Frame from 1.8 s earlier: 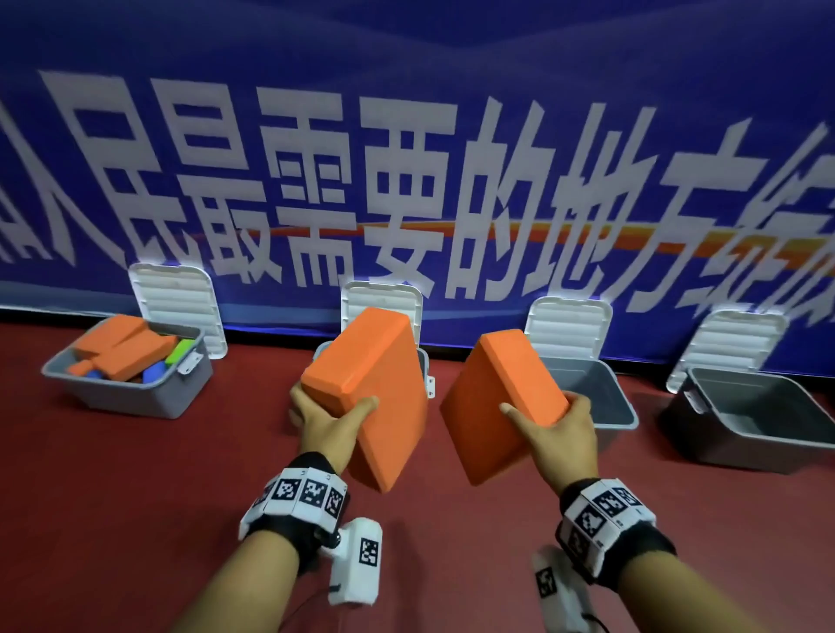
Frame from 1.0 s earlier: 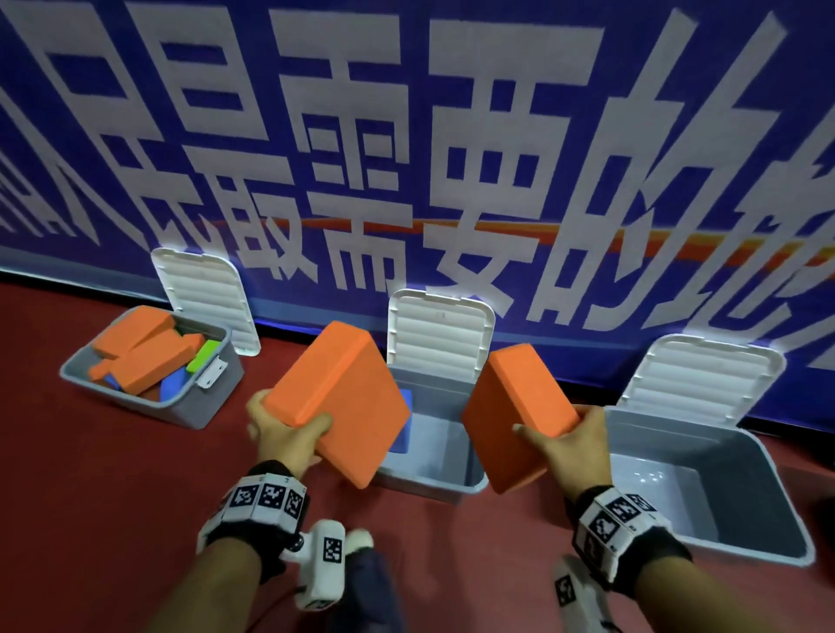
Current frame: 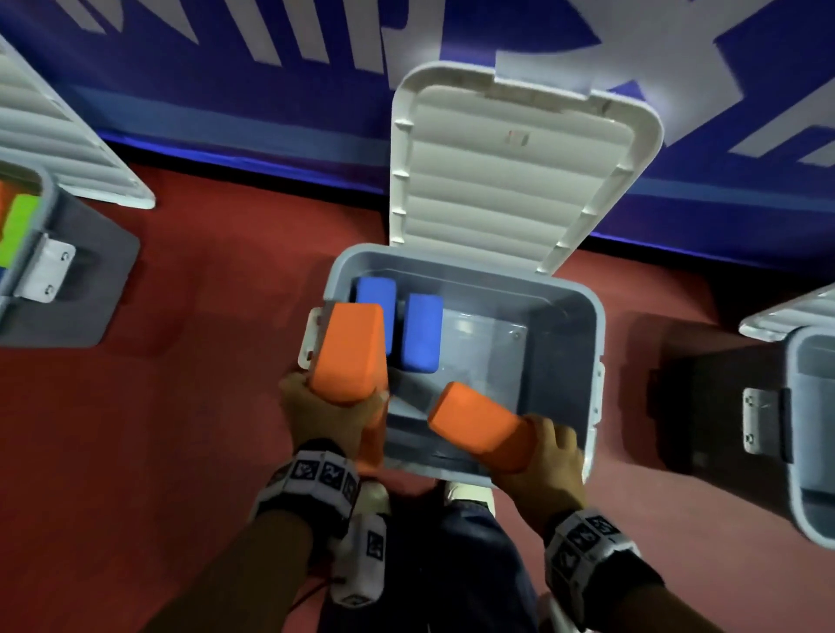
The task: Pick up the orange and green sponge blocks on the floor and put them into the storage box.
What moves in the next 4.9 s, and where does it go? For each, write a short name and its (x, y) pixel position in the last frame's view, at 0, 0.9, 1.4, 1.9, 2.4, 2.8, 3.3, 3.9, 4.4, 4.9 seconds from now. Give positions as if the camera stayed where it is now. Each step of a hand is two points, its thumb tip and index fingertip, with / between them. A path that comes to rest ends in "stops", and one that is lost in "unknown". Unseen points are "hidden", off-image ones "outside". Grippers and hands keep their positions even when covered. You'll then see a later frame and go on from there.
orange sponge block: (351, 360) (371, 365) (363, 386) (369, 392) (390, 395) (406, 398) stops
orange sponge block: (481, 426) (451, 414) (429, 411) (453, 401) stops
left hand: (380, 395)/(324, 377) (381, 422)/(336, 384) (350, 443)/(308, 382) (362, 421)/(332, 387) (454, 448)/(434, 410) outside unknown
right hand: (492, 474)/(519, 421) (442, 457)/(481, 425) (407, 453)/(452, 424) (449, 408)/(474, 408) (507, 517)/(509, 526) outside unknown

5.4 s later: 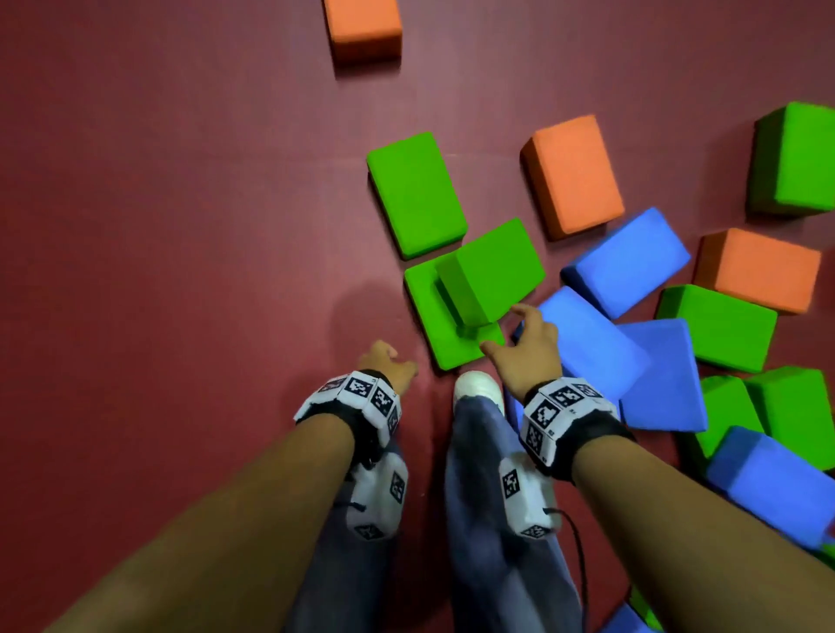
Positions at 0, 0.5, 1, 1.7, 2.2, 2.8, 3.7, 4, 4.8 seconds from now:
green sponge block: (447, 317) (447, 317) (447, 300) (64, 298) hidden hidden hidden hidden outside
green sponge block: (492, 271) (486, 271) (497, 262) (287, 199) hidden hidden hidden hidden outside
left hand: (412, 365)/(399, 358) (430, 340)/(403, 335) (467, 318)/(432, 316) (87, 379)/outside unknown
right hand: (484, 348)/(512, 313) (449, 324)/(483, 268) (476, 312)/(501, 258) (229, 317)/(311, 155) unknown

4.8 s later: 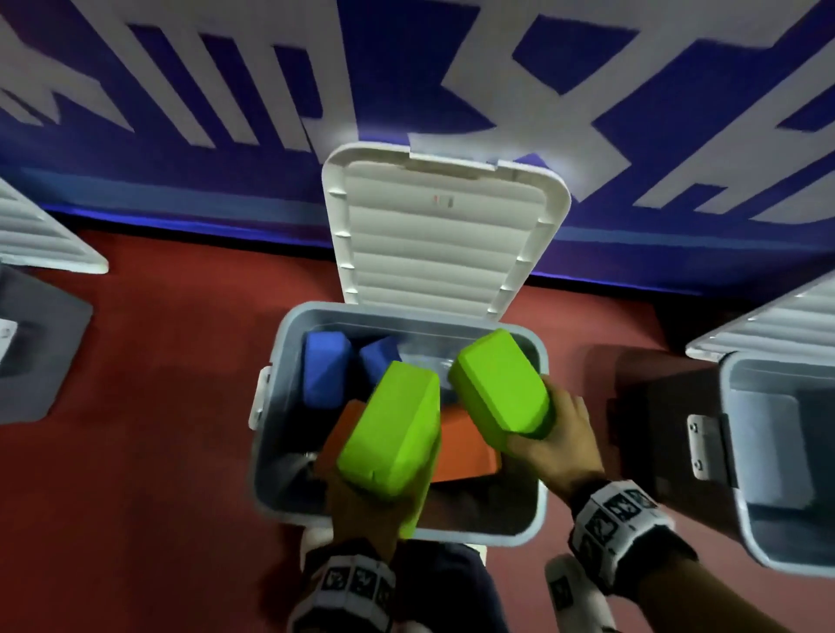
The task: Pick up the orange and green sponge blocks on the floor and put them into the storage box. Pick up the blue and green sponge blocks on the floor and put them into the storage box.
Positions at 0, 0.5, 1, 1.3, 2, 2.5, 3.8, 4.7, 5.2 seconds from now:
green sponge block: (500, 386) (439, 361) (472, 383) stops
left hand: (412, 496)/(350, 458) (402, 499)/(370, 461) (384, 520)/(325, 457) (390, 481)/(368, 440) (379, 457)/(355, 401) unknown
right hand: (496, 445)/(525, 379) (459, 383)/(455, 339) (485, 435)/(488, 404) (484, 465)/(489, 433) (576, 535)/(568, 490) unknown

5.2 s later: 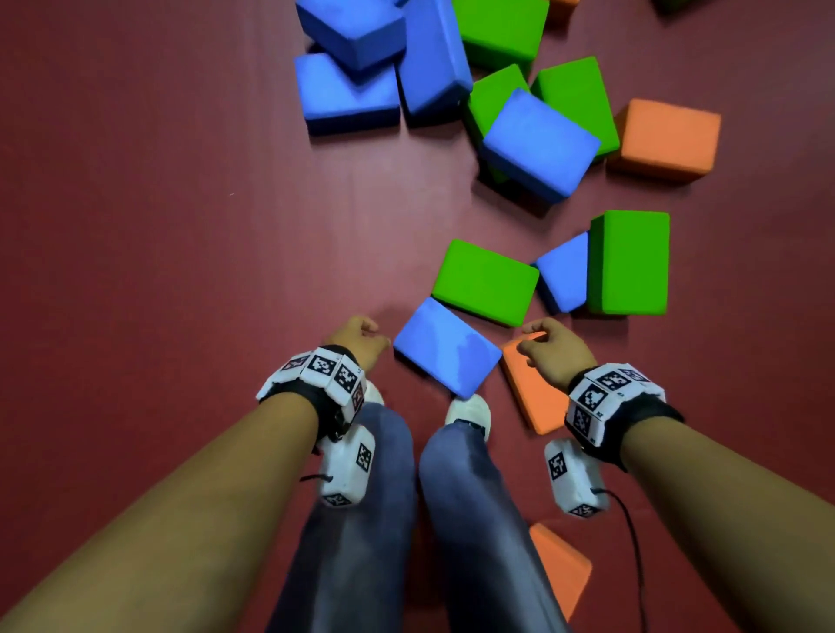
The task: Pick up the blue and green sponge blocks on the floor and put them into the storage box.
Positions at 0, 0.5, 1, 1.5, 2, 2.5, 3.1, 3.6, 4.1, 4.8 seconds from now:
blue sponge block: (447, 346) (447, 346) (452, 347) (402, 329) outside hidden hidden hidden hidden outside
green sponge block: (485, 282) (475, 281) (475, 282) (446, 283) (245, 321) hidden hidden hidden hidden outside
left hand: (385, 340)/(377, 332) (416, 331)/(396, 311) (436, 340)/(408, 318) (402, 340)/(369, 310) outside unknown
right hand: (517, 345)/(520, 333) (487, 287)/(499, 253) (461, 292)/(480, 253) (443, 302)/(465, 241) (212, 352)/(198, 163) unknown

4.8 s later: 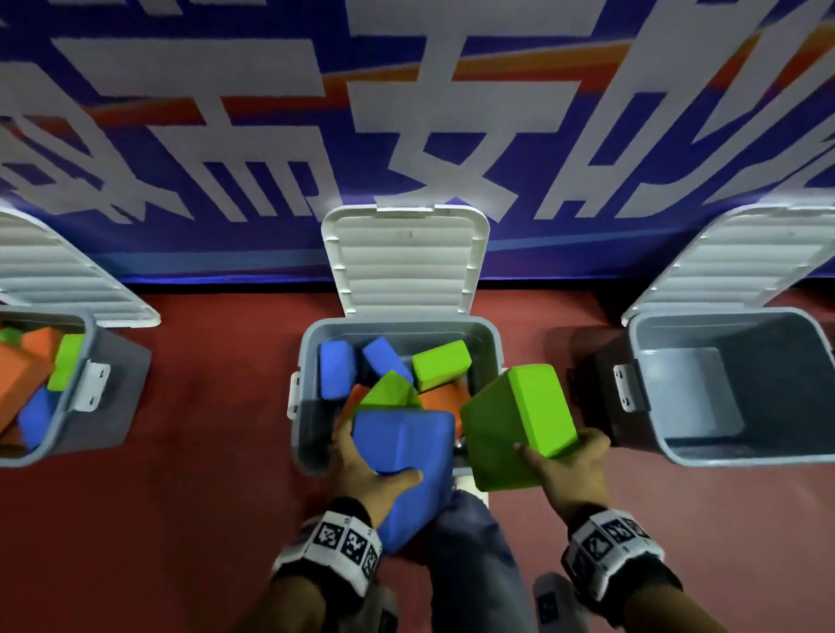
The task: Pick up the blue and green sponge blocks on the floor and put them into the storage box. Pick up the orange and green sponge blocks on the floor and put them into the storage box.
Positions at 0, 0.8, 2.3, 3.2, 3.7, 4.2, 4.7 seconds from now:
blue sponge block: (404, 470) (436, 394) (453, 431) stops
green sponge block: (518, 426) (479, 366) (480, 376) stops
left hand: (428, 473)/(359, 418) (454, 418)/(412, 385) (420, 435)/(409, 419) outside outside unknown
right hand: (522, 451)/(572, 434) (467, 379)/(504, 377) (455, 421)/(468, 409) outside outside unknown

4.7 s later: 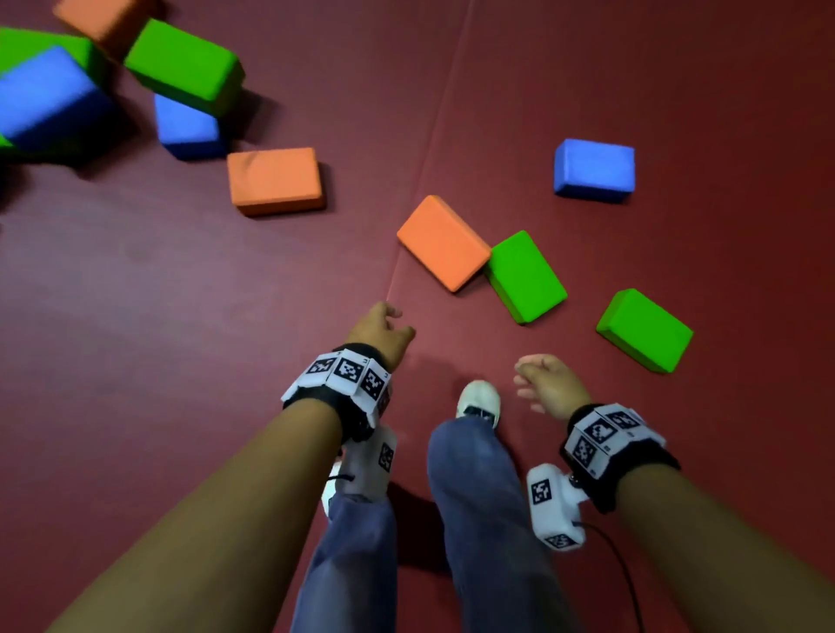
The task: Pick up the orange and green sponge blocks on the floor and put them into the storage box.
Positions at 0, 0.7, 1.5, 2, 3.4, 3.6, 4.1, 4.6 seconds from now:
orange sponge block: (444, 243) (444, 243) (436, 252) (341, 237) hidden hidden hidden outside
green sponge block: (526, 277) (526, 277) (501, 273) (433, 213) hidden hidden hidden hidden
left hand: (409, 325)/(399, 314) (438, 231)/(426, 213) (429, 243)/(415, 213) (346, 236)/(273, 219) unknown
right hand: (520, 367)/(517, 365) (544, 262)/(567, 248) (496, 274)/(521, 262) (454, 232)/(446, 168) unknown

